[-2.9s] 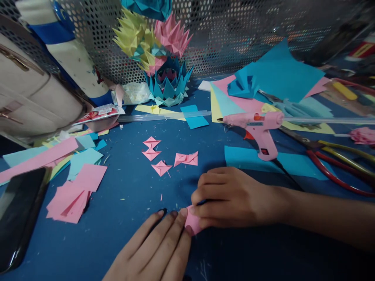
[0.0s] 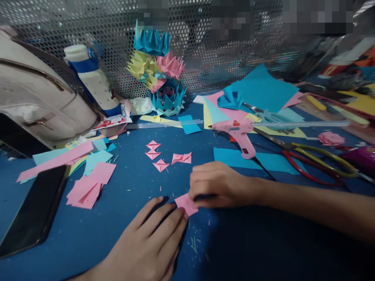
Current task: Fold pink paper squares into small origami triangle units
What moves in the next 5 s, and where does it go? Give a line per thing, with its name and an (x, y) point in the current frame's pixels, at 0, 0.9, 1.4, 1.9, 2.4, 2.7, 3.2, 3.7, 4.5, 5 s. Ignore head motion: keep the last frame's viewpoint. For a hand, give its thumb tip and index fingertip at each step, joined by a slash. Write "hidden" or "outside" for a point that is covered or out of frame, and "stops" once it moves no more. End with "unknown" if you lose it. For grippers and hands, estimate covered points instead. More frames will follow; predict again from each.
small folded pink paper: (187, 205) (188, 205) (185, 212) (183, 215) (195, 218) (198, 220) (194, 221) (195, 215) stops
left hand: (182, 242)/(190, 220) (171, 220)/(183, 210) (176, 220)/(189, 212) (179, 227)/(183, 232) (196, 234)/(190, 229) (195, 232)/(202, 232) (189, 255)/(195, 240) (191, 252)/(196, 224) (194, 270)/(192, 217) (193, 269)/(192, 216)
right hand: (193, 205)/(191, 199) (189, 198)/(203, 204) (189, 199)/(199, 203) (192, 209)/(200, 204) (188, 204)/(181, 198) (190, 203)/(187, 205) (197, 202)/(201, 206) (193, 194)/(195, 198) (192, 197)/(194, 199) (197, 202)/(193, 201)

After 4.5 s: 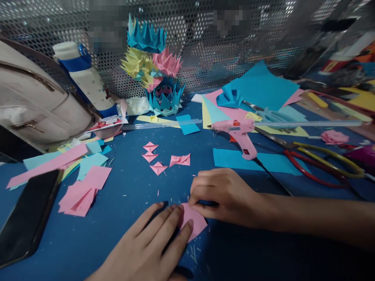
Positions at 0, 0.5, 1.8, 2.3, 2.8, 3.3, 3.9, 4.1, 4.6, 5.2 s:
small folded pink paper: (193, 220) (192, 220) (192, 221) (195, 223) (196, 223) (198, 221) (200, 217) (200, 217) (199, 216) (195, 218)
left hand: outside/(191, 224) outside/(191, 223) (192, 279)/(192, 228) outside/(191, 237) outside/(189, 228) outside/(195, 227) (192, 278)/(197, 226) (189, 272)/(197, 221) (190, 267)/(195, 220) (184, 255)/(192, 215)
right hand: (191, 203)/(193, 204) (195, 208)/(192, 207) (193, 207)/(195, 203) (188, 205)/(193, 207) (194, 208)/(202, 213) (200, 203)/(208, 207) (199, 195)/(200, 198) (198, 195)/(200, 197) (197, 196)/(196, 198) (192, 198)/(195, 199)

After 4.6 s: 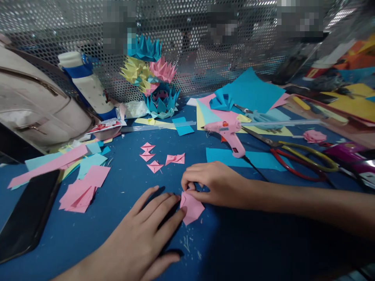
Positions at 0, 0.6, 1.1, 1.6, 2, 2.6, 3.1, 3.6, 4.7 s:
small folded pink paper: (192, 208) (188, 209) (188, 209) (187, 209) (183, 211) (186, 212) (187, 212) (188, 213) (185, 211)
left hand: (183, 252)/(187, 211) (178, 242)/(185, 206) (180, 242)/(185, 209) (179, 239)/(184, 210) (170, 199)/(174, 202) (181, 195)/(183, 200) (185, 195)/(183, 199) (183, 203)/(179, 208) (174, 217)/(176, 209)
right hand: (191, 191)/(189, 192) (186, 192)/(189, 193) (187, 189)/(188, 191) (186, 190)/(187, 193) (185, 193)/(185, 195) (191, 201)/(192, 202) (200, 211)/(208, 207) (201, 209)/(209, 207) (194, 205)/(199, 206)

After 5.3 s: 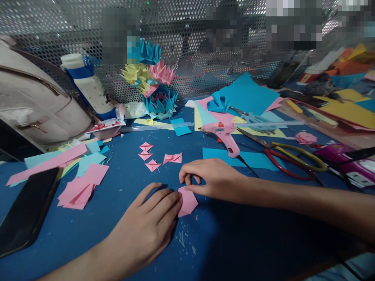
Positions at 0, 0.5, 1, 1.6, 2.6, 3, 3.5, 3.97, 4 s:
small folded pink paper: (186, 201) (180, 201) (180, 204) stops
left hand: (175, 217)/(189, 202) (188, 249)/(190, 206) (187, 256)/(189, 212) (188, 253)/(190, 210) (186, 243)/(188, 208) (185, 241)/(188, 209) (185, 242)/(189, 206) (183, 233)/(187, 206) (181, 228)/(186, 205)
right hand: (189, 185)/(183, 184) (191, 197)/(185, 203) (188, 200)/(189, 201) (181, 201)/(185, 199) (183, 196)/(184, 196) (184, 189)/(183, 191) (193, 202)/(187, 204) (191, 199)/(186, 197) (191, 199)/(186, 197)

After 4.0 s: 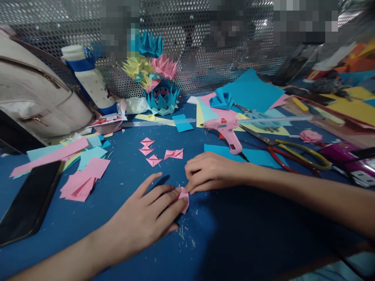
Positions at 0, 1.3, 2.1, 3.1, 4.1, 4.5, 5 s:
left hand: (182, 222)/(187, 200) (187, 238)/(192, 214) (180, 224)/(183, 202) (179, 219)/(181, 195) (178, 231)/(188, 204) (179, 231)/(188, 202) (178, 227)/(188, 203)
right hand: (192, 194)/(187, 192) (185, 194)/(188, 195) (183, 184)/(184, 184) (194, 199)/(197, 198) (192, 194)/(193, 197) stops

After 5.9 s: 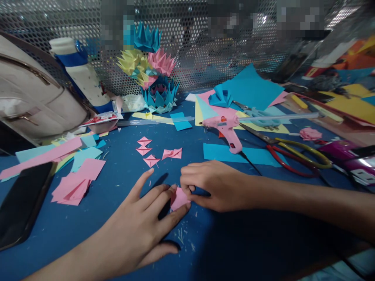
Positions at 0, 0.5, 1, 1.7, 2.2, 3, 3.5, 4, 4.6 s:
small folded pink paper: (180, 199) (180, 199) (179, 199) (179, 200) (180, 197) (180, 201) (172, 218) (178, 197) (182, 198)
left hand: (182, 248)/(189, 205) (180, 255)/(190, 207) (178, 255)/(188, 210) (178, 254)/(184, 205) (179, 252)/(187, 205) (176, 211)/(182, 202) (168, 198)/(175, 217) (154, 233)/(179, 216) (180, 248)/(186, 212)
right hand: (191, 196)/(193, 197) (196, 200)/(194, 201) (191, 196)/(199, 197) (184, 201)/(184, 195) (193, 202)/(191, 201) (190, 193)/(191, 197) (176, 211)/(173, 204) (184, 191)/(189, 193) (184, 186)/(186, 185)

